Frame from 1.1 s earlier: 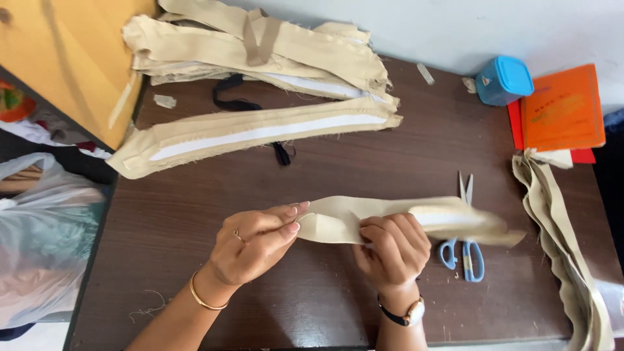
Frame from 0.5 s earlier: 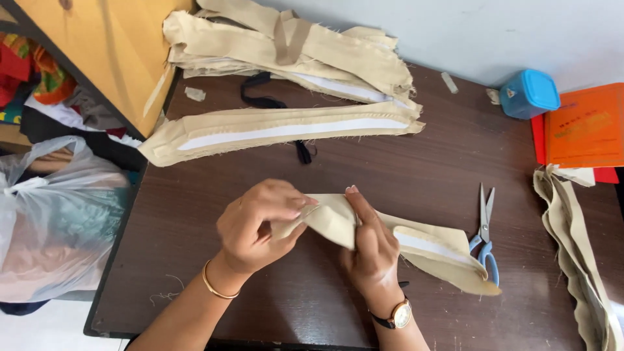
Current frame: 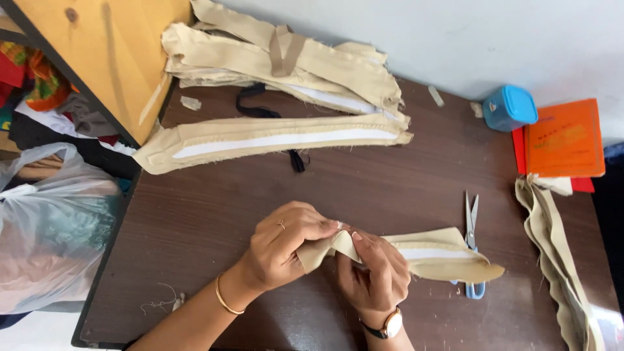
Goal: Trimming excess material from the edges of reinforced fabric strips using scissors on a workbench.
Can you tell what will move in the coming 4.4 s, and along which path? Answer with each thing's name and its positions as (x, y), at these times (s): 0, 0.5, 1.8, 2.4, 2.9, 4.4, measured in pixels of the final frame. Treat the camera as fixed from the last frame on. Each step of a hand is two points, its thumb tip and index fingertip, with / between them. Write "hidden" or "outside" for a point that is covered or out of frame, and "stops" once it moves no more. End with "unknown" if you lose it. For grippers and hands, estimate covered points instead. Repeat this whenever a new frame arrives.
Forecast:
beige fabric strip with white interfacing: (388, 252) (405, 243) (395, 272) (392, 276) (391, 283) (427, 202)
left hand: (338, 235)/(331, 234) (341, 234)/(352, 223) (327, 227)/(329, 229) (313, 223)/(308, 235) (323, 218)/(336, 218) (359, 258)/(358, 247)
right hand: (347, 237)/(356, 239) (348, 278)/(357, 239) (332, 248)/(360, 266) (322, 251)/(355, 267) (335, 234)/(363, 260) (437, 207)/(445, 212)

